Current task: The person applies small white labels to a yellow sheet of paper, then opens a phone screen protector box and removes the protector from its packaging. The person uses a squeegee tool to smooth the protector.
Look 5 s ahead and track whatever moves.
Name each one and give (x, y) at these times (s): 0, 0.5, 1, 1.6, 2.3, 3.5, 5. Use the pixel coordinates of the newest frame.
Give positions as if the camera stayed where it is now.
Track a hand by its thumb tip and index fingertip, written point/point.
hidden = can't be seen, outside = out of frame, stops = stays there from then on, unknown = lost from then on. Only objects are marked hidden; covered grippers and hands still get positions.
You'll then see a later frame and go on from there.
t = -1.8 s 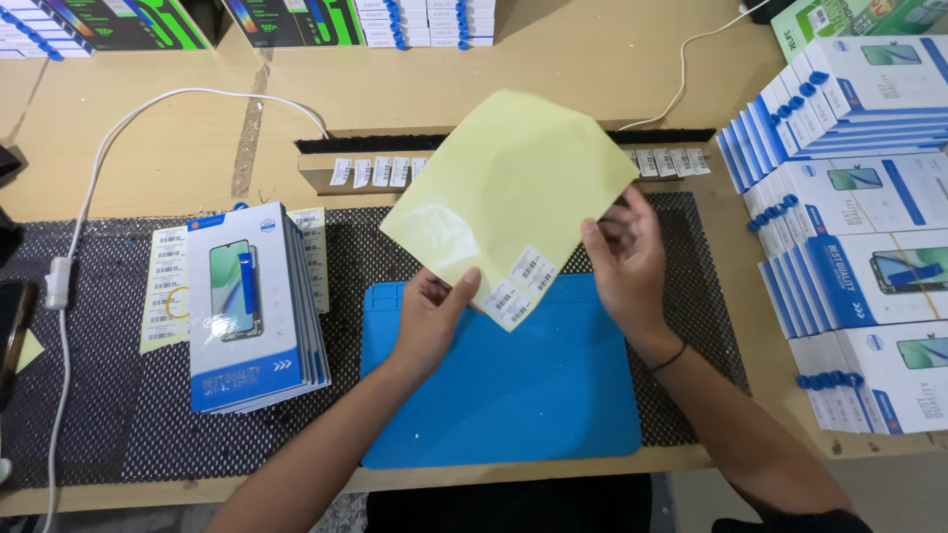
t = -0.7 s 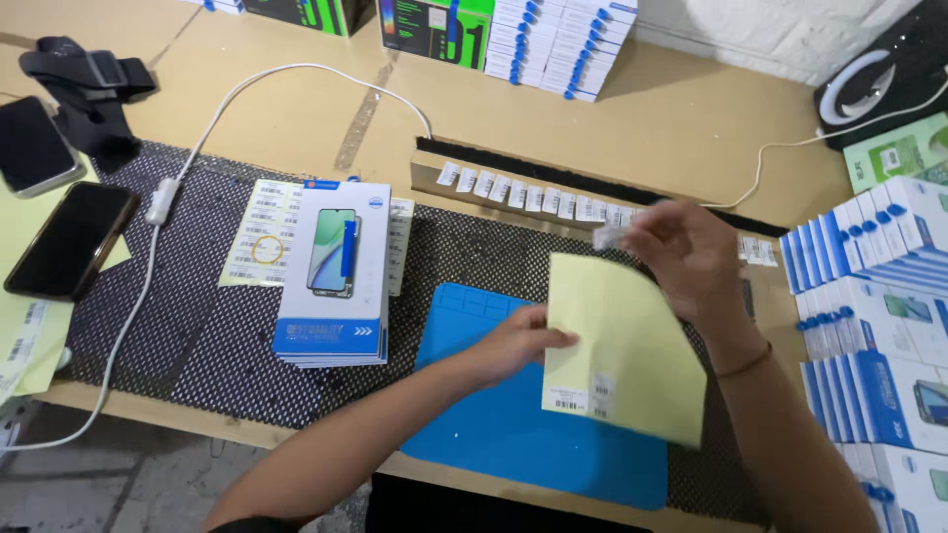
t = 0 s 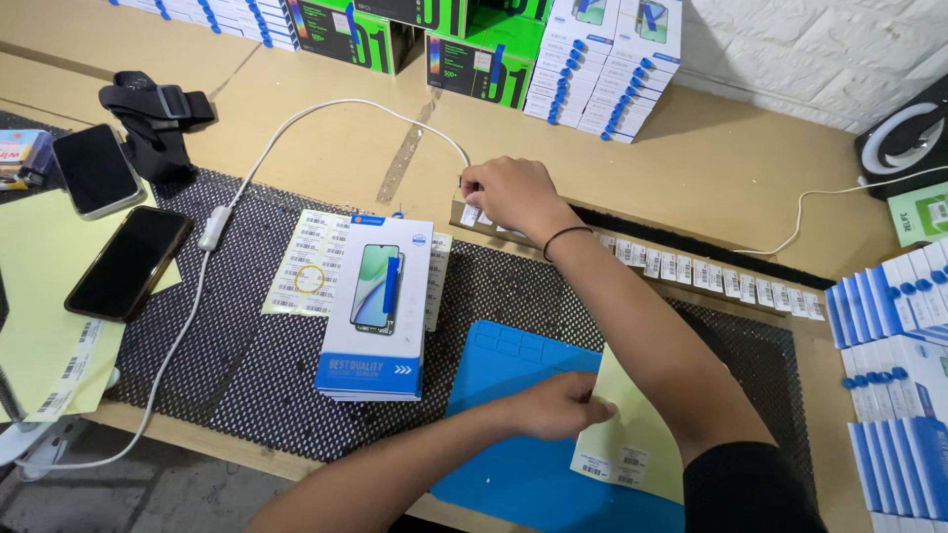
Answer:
yellow label backing sheet: (630, 437) (630, 427) (646, 332) (667, 334) (626, 298) (676, 444) (685, 426)
small white barcode label: (594, 466) (594, 466) (618, 420) (625, 412) (634, 402) (471, 201) (450, 194)
small white barcode label: (630, 477) (631, 477) (657, 407) hidden hidden hidden (674, 485)
small white barcode label: (634, 459) (635, 459) (655, 392) hidden hidden hidden (674, 472)
left hand: (613, 405)/(626, 406) (615, 407)/(628, 406) (616, 370)/(625, 377) (608, 394)/(606, 379) (620, 362)/(636, 359) (642, 483)/(609, 486) (643, 445)/(656, 439)
right hand: (474, 196)/(472, 203) (509, 197)/(534, 182) (689, 353)/(689, 351) (636, 399)/(655, 383) (641, 400)/(656, 391) (481, 205)/(480, 208) (583, 176)/(594, 196)

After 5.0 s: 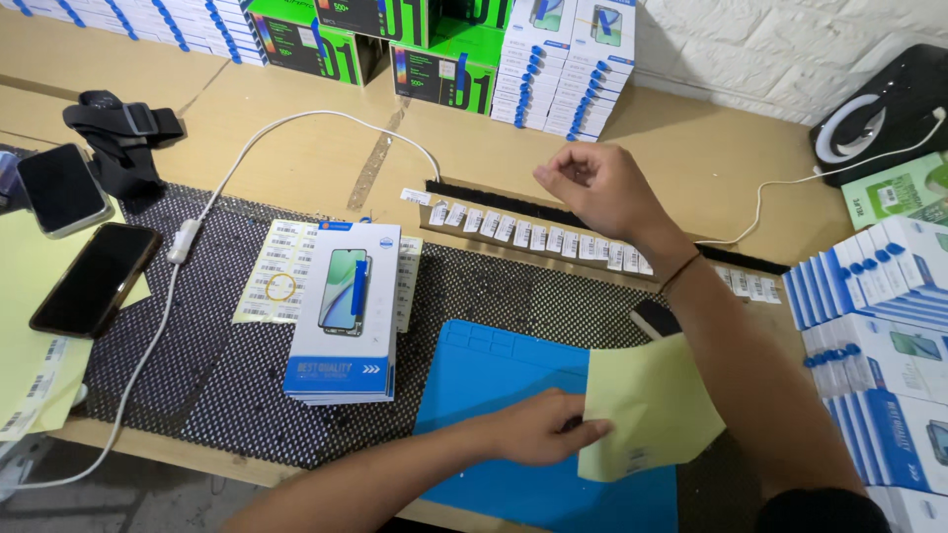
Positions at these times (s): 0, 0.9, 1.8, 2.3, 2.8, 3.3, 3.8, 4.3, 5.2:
yellow label backing sheet: (647, 407) (618, 422) (598, 306) (668, 350) (721, 401) (618, 407) (567, 328) (583, 317) (565, 347)
small white barcode label: (638, 465) (641, 476) (658, 380) hidden hidden hidden (666, 368) (653, 354) hidden
small white barcode label: (638, 453) (640, 461) (623, 366) hidden hidden hidden (624, 367) (614, 355) hidden
left hand: (607, 428)/(622, 422) (602, 432)/(592, 449) (570, 342)/(593, 332) (540, 359)/(565, 334) outside/(669, 453) (550, 355)/(547, 310) (525, 305)/(510, 279) (604, 385)/(573, 298) (568, 381)/(588, 356)
right hand: (535, 172)/(547, 190) (418, 235)/(437, 198) (704, 316)/(692, 306) (735, 316)/(730, 297) (679, 347)/(687, 331) (664, 344)/(639, 330) (661, 339)/(656, 315) (628, 364)/(619, 355) (617, 393)/(606, 401)

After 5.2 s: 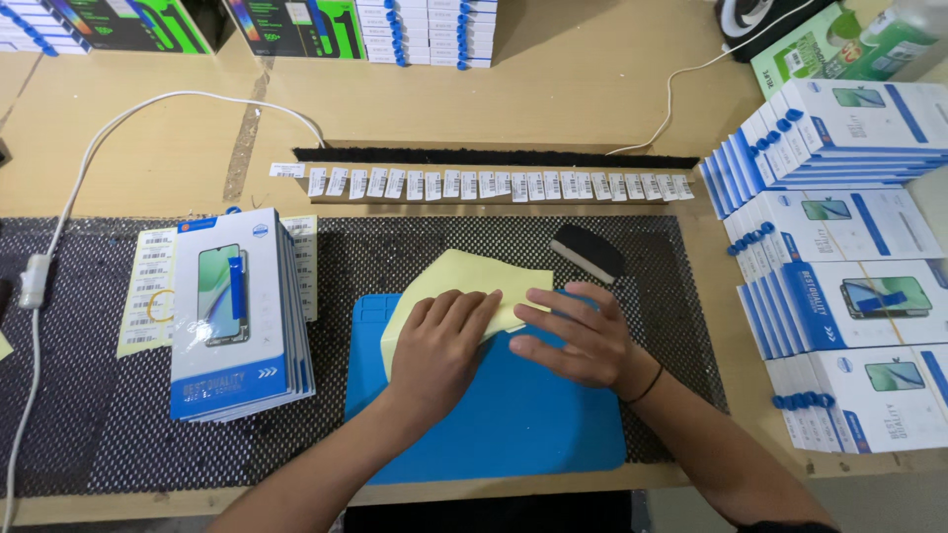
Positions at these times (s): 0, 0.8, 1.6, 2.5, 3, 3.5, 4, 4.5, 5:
yellow label backing sheet: (467, 296) (471, 286) (467, 291) (479, 297) (473, 287) (471, 292) (480, 295) (479, 297) (498, 299)
small white barcode label: hidden (557, 288) (716, 167) (702, 177) stops
small white barcode label: hidden hidden hidden hidden hidden (555, 280) (677, 210) (696, 197) hidden
left hand: (484, 328)/(496, 299) (485, 318)/(489, 290) (473, 328)/(487, 294) (475, 320)/(493, 295) (476, 331)/(486, 293) (473, 326)/(481, 291) (472, 332)/(483, 300) (473, 334)/(482, 303) (492, 349)/(501, 313)
right hand: (521, 332)/(510, 343) (568, 287)/(568, 292) (691, 168)/(713, 161) (545, 346)/(531, 290) (522, 318)/(508, 327) (550, 280)/(553, 283) (658, 218)/(689, 209) (674, 202)/(699, 186) (670, 220)/(688, 213)

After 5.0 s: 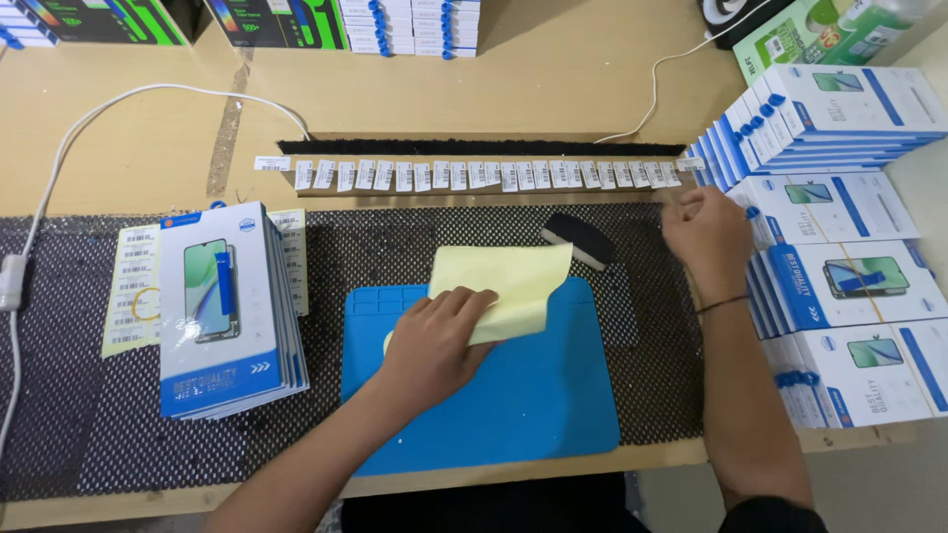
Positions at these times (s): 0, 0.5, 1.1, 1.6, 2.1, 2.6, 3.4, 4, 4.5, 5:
yellow label backing sheet: (493, 290) (536, 293) (498, 320) (498, 323) (493, 326) (491, 331) (495, 377) (510, 391) (503, 380) (499, 362)
left hand: (488, 340)/(496, 304) (483, 329)/(507, 277) (471, 301)/(426, 236) (480, 308)/(429, 242) (488, 289)/(465, 284) (493, 292)/(466, 283) (468, 287)/(486, 305) (491, 307)/(508, 317) (465, 296)/(483, 303) (455, 288)/(473, 294)
right hand: (660, 209)/(678, 201) (587, 256)/(575, 236) (546, 295)/(533, 272) (517, 293)/(512, 298) (533, 274)/(526, 276) (533, 274)/(527, 273) (527, 296)/(515, 285) (527, 298)/(514, 302) (542, 298)/(535, 309) (550, 289)/(542, 295)

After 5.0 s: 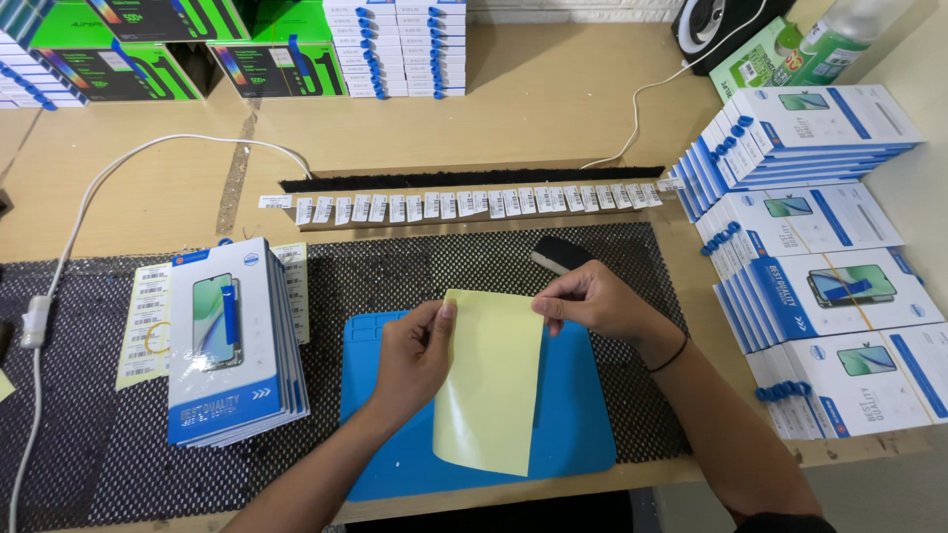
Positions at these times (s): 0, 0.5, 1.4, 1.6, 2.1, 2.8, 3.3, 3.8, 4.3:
yellow label backing sheet: (489, 381) (512, 424) (529, 352) (508, 374) (476, 304) (477, 307) (481, 302) (495, 286) (503, 272)
left hand: (445, 310)/(463, 315) (506, 340)/(516, 357) (478, 339)/(466, 303) (487, 353)/(509, 327) (437, 300)/(450, 281) (443, 300)/(451, 283) (430, 295)/(444, 316) (442, 302)/(456, 307) (461, 319)/(463, 289)
right hand: (534, 307)/(528, 314) (503, 331)/(503, 329) (551, 267)/(554, 274) (523, 291)/(516, 286) (525, 302)/(511, 277) (515, 307)/(502, 307) (521, 301)/(511, 305) (531, 286)/(520, 287) (545, 280)/(534, 275)

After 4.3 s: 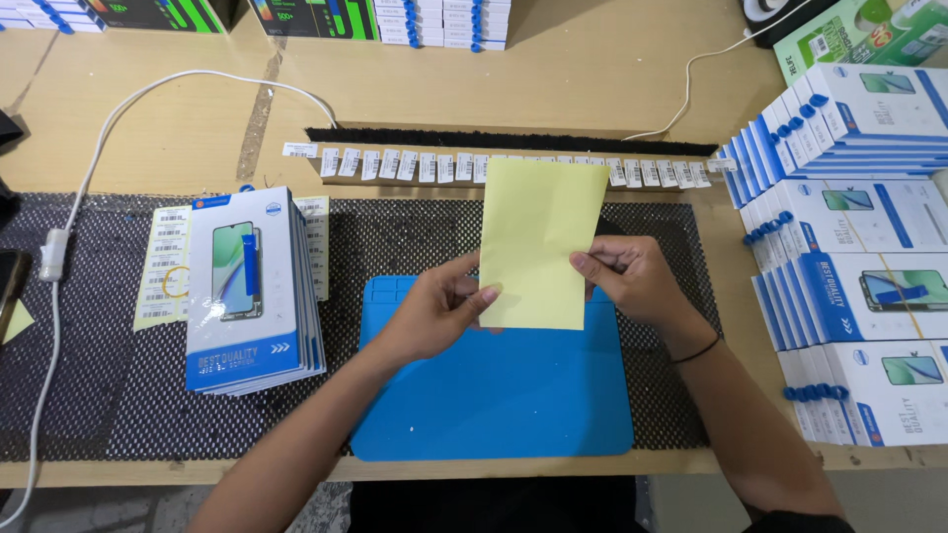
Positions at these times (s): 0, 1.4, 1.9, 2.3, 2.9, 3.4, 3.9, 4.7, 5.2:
yellow label backing sheet: (538, 246) hidden (542, 330) (552, 313) (515, 331) (649, 183) hidden hidden hidden
left hand: (491, 291)/(494, 259) (554, 351)/(556, 276) (554, 340)/(552, 278) (555, 325)/(556, 267) (523, 386)/(518, 313) (531, 387)/(520, 277) (549, 409)/(558, 339) (416, 242)/(365, 203) (311, 262)/(226, 233)
right hand: (581, 258)/(568, 251) (543, 310)/(506, 273) (542, 283)/(507, 277) (562, 264)/(493, 272) (505, 322)/(485, 344) (665, 186)/(666, 154) (310, 247)/(367, 95) (545, 269)/(537, 260) (531, 292)/(523, 283)

